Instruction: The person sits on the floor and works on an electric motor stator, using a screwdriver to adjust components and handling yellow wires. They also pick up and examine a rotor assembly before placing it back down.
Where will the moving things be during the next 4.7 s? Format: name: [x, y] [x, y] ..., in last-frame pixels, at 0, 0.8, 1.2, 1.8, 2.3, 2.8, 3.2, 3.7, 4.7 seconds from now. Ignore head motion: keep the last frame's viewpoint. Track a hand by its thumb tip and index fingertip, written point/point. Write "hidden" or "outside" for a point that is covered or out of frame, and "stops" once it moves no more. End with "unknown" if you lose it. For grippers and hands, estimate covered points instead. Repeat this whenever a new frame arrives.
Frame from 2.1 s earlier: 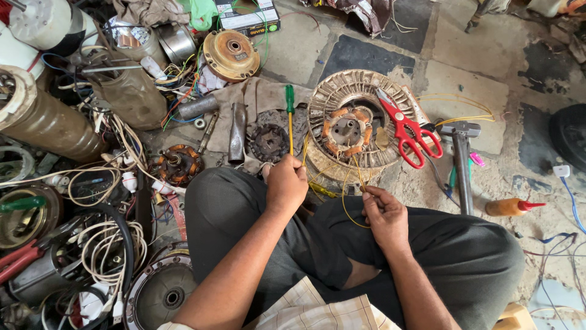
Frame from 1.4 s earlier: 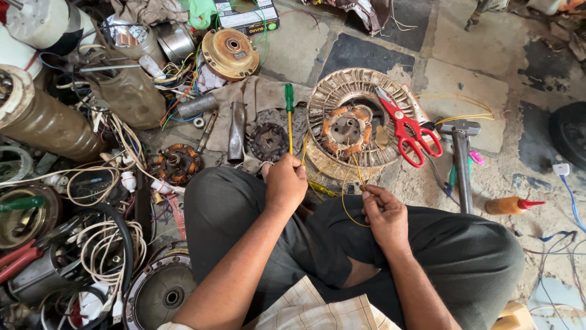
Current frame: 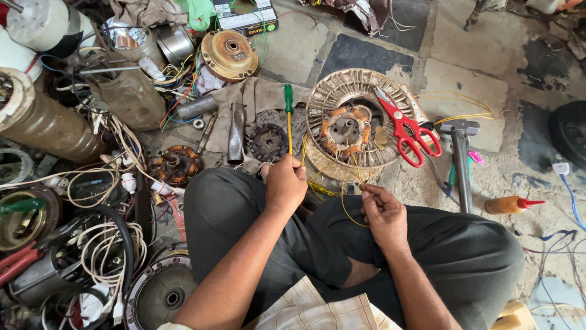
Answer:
yellow test wire: [304, 151] [304, 151] [304, 152] [304, 152] [304, 152] [304, 152] [305, 152] [304, 152] [302, 171]
yellow test wire: [361, 181] [361, 181] [361, 181] [361, 181] [355, 184] [353, 187] [352, 189] [355, 189] [311, 175]
left hand: [304, 168]/[299, 168] [304, 168]/[300, 168] [304, 167]/[300, 169] [305, 167]/[300, 168] [305, 168]/[300, 168] [305, 168]/[301, 169] [305, 168]/[300, 168] [306, 166]/[301, 165] [310, 182]/[312, 185]
right hand: [365, 195]/[363, 188] [364, 195]/[363, 189] [364, 196]/[363, 189] [364, 195]/[363, 189] [361, 198]/[360, 192] [359, 199]/[357, 193] [358, 201]/[356, 193] [362, 200]/[359, 194] [330, 194]/[331, 186]

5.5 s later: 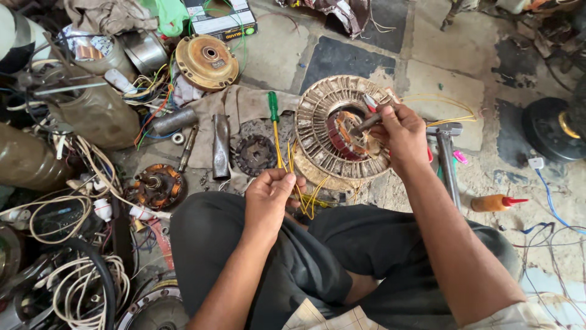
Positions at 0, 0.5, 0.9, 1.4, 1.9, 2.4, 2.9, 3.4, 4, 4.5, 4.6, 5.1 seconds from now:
copper-wound motor stator with shaft: [349, 134] [347, 133] [347, 134] [355, 146] [342, 143] [356, 145] stops
yellow test wire: [283, 169] [282, 170] [284, 169] [287, 167] [288, 167] [287, 168] [289, 167] [284, 167] [286, 165] [300, 167] [302, 173] [326, 190]
yellow test wire: [292, 167] [291, 168] [290, 167] [295, 166] [296, 167] [295, 167] [296, 167] [291, 166] [294, 166] [303, 173] [314, 177] [333, 191]
left hand: [291, 176]/[292, 177] [291, 177]/[292, 178] [290, 176]/[291, 177] [292, 176]/[294, 177] [292, 176]/[292, 177] [292, 177]/[293, 178] [292, 177]/[293, 179] [293, 177]/[293, 179] [294, 176]/[294, 178] [302, 182]/[302, 183] [310, 187]/[308, 187] [325, 202]/[322, 202]
right hand: [386, 108]/[377, 109] [369, 114]/[367, 111] [389, 117]/[386, 115] [399, 141]/[392, 142] [393, 137]/[385, 135] [392, 132]/[387, 123] [390, 131]/[386, 120] [399, 136]/[396, 127] [397, 131]/[399, 125] [412, 153]/[418, 146] [376, 185]/[380, 176] [329, 217]/[329, 211]

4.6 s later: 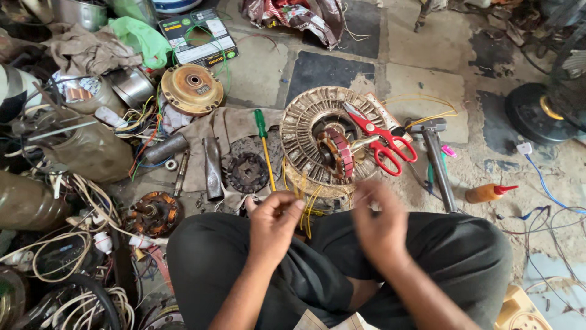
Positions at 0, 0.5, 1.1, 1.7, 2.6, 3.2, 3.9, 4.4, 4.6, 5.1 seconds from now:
yellow test wire: [287, 188] [312, 202] [313, 158] [319, 163] [318, 163] [318, 162] [313, 173] [328, 191] [331, 192] [302, 177]
yellow test wire: [299, 191] [320, 202] [385, 169] [378, 168] [380, 170] [380, 170] [368, 188] [337, 195] [343, 195] [306, 177]
left hand: [297, 201]/[295, 201] [313, 214]/[310, 215] [302, 165]/[302, 162] [308, 170]/[307, 166] [308, 169]/[306, 166] [307, 168]/[305, 165] [314, 189]/[312, 191] [336, 209]/[336, 211] [338, 207]/[338, 210] [313, 194]/[313, 193]
right hand: [359, 192]/[362, 183] [319, 228]/[320, 222] [384, 185]/[381, 180] [380, 183]/[377, 179] [381, 184]/[378, 180] [380, 184]/[377, 180] [372, 199]/[370, 194] [351, 216]/[349, 207] [357, 215]/[355, 206] [357, 158]/[349, 154]

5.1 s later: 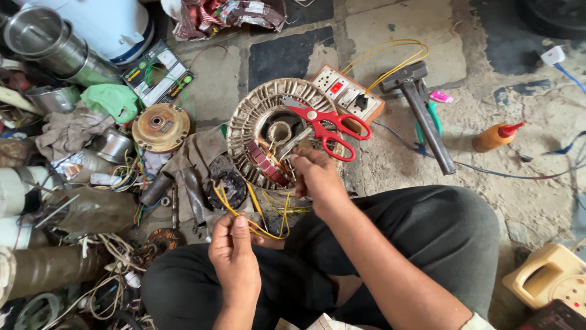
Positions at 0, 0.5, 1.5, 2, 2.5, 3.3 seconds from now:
copper-wound motor stator with shaft: [270, 163] [270, 163] [265, 162] [262, 161] [256, 163] [264, 166]
yellow test wire: [226, 205] [232, 203] [230, 149] [222, 153] [216, 157] [231, 152]
yellow test wire: [231, 204] [237, 201] [234, 149] [226, 152] [219, 156] [234, 150]
left hand: [240, 219]/[246, 216] [246, 217]/[252, 214] [238, 159]/[240, 157] [230, 164]/[233, 159] [226, 165]/[229, 162] [238, 160]/[245, 157]
right hand: [294, 159]/[291, 154] [292, 162]/[289, 162] [283, 177]/[284, 171] [272, 183]/[276, 178] [268, 184]/[270, 173] [283, 182]/[284, 178]

